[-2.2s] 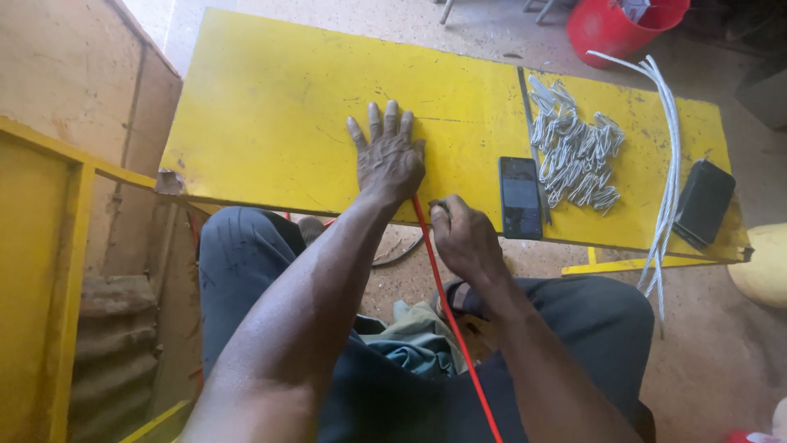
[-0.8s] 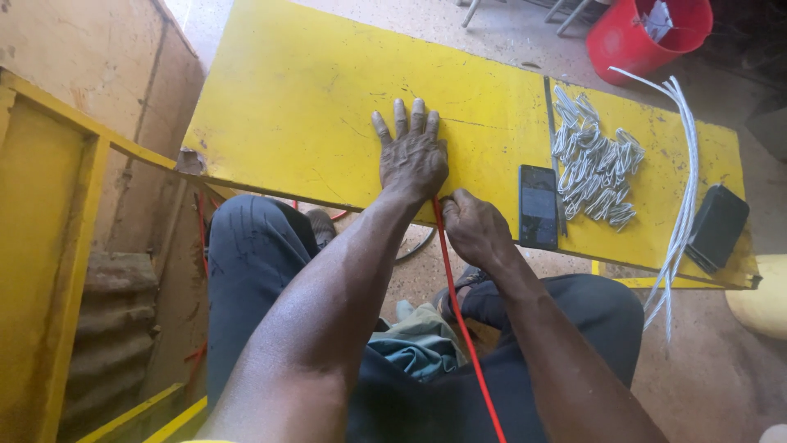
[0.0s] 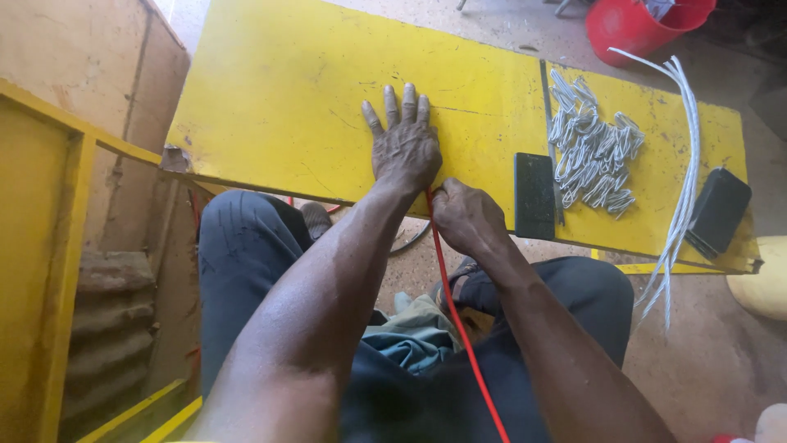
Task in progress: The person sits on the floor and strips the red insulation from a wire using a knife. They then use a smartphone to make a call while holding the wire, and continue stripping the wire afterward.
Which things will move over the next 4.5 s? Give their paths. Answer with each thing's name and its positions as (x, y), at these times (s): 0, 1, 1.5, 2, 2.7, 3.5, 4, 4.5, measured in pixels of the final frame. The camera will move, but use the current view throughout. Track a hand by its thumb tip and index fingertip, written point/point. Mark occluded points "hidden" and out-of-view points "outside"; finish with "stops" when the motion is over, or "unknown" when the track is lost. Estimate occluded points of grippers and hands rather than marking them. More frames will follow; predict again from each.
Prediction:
red insulated wire: (451, 305) (444, 300) (443, 304) (448, 307) (420, 320) (410, 280) (410, 266) (387, 260)
black smartphone: (534, 196) (534, 196) (534, 196) (534, 196) (534, 196) (545, 202) (709, 198) outside
small knife blade: (438, 191) (436, 198) (435, 199) (464, 245) (503, 272) hidden hidden hidden
left hand: (432, 130)/(423, 100) (427, 131)/(422, 101) (424, 130)/(421, 102) (427, 131)/(420, 105) (402, 223)/(379, 189) (408, 229)/(381, 197) (417, 227)/(385, 197) (371, 219)/(374, 209)
right hand: (437, 195)/(437, 203) (436, 204)/(433, 214) (435, 206)/(432, 218) (441, 240)/(448, 246) (487, 263)/(501, 263) (515, 231)/(549, 245) (709, 224)/(679, 253) (786, 232)/(764, 242)

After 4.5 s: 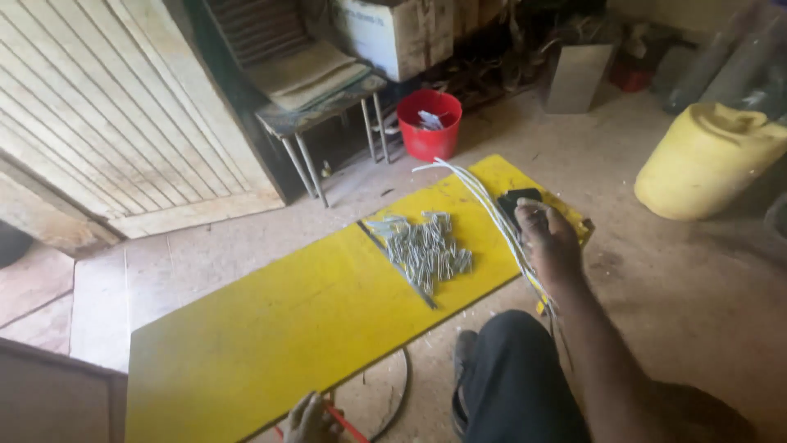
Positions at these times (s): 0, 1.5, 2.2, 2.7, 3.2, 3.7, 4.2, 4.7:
red insulated wire: (344, 423) outside outside outside outside outside outside (388, 442)
black smartphone: (526, 206) (509, 208) stops
small knife blade: hidden hidden (370, 436) (368, 431) (363, 424) (359, 416) (348, 404) (354, 390)
left hand: (307, 402)/(308, 391) (272, 418)/(291, 407) (286, 414)/(303, 408) (287, 405)/(310, 406) (300, 416)/(320, 405) (309, 389)/(321, 385) (319, 382)/(345, 394) (367, 435)/(384, 425)
right hand: (501, 213)/(513, 219) outside outside outside outside (340, 436)/outside (333, 421)/(350, 425) (339, 401)/(357, 404)

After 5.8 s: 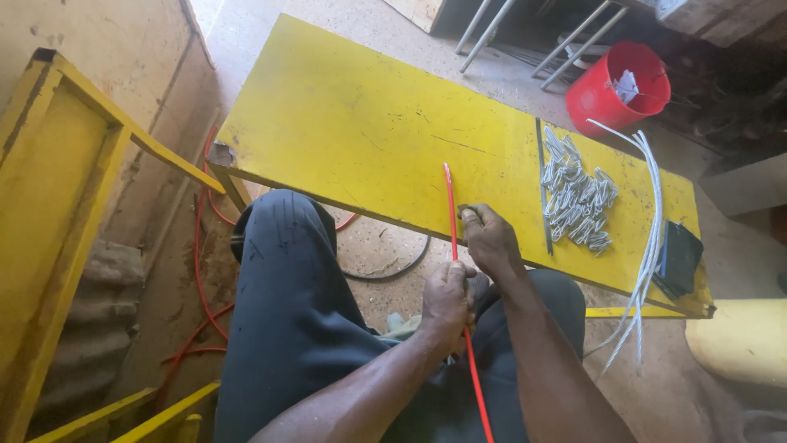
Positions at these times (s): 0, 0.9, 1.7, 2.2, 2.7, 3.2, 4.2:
left hand: (460, 265)/(474, 271) (462, 260)/(470, 267) (461, 246)/(482, 256) (458, 250)/(465, 263) (459, 251)/(465, 263) (457, 255)/(466, 267) (454, 268)/(461, 291)
right hand: (464, 214)/(458, 216) (467, 201)/(466, 211) (469, 194)/(472, 203) (468, 202)/(472, 213) (470, 206)/(473, 218) (463, 221)/(466, 231) (462, 228)/(461, 237)

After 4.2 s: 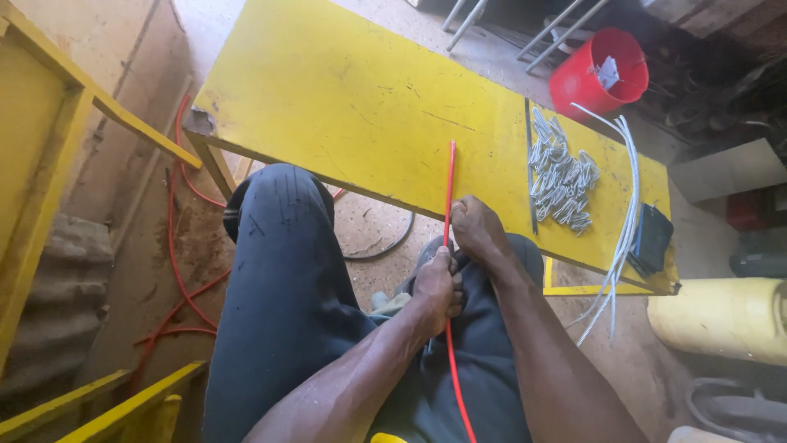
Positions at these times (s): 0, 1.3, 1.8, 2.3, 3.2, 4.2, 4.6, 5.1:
right hand: (453, 206)/(451, 216) (449, 215)/(446, 225) (451, 214)/(450, 223) (451, 214)/(452, 224) (455, 201)/(451, 211) (452, 218)/(450, 225) (447, 230)/(444, 237) (470, 229)/(471, 233)

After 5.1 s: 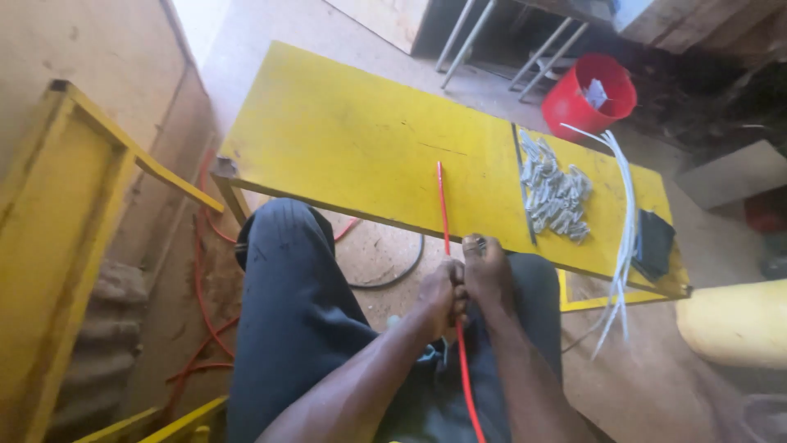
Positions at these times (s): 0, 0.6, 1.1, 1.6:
red insulated wire: (454, 293) (461, 316) (478, 324) (464, 321)
small knife blade: (476, 244) (467, 277) (488, 287) (474, 289)
left hand: (452, 260)/(459, 278) (426, 214)/(429, 231) (433, 218)/(441, 225) (428, 218)/(439, 215)
right hand: (465, 237)/(467, 242) (439, 285)/(451, 280) (466, 290)/(466, 289) (464, 295)/(456, 291)

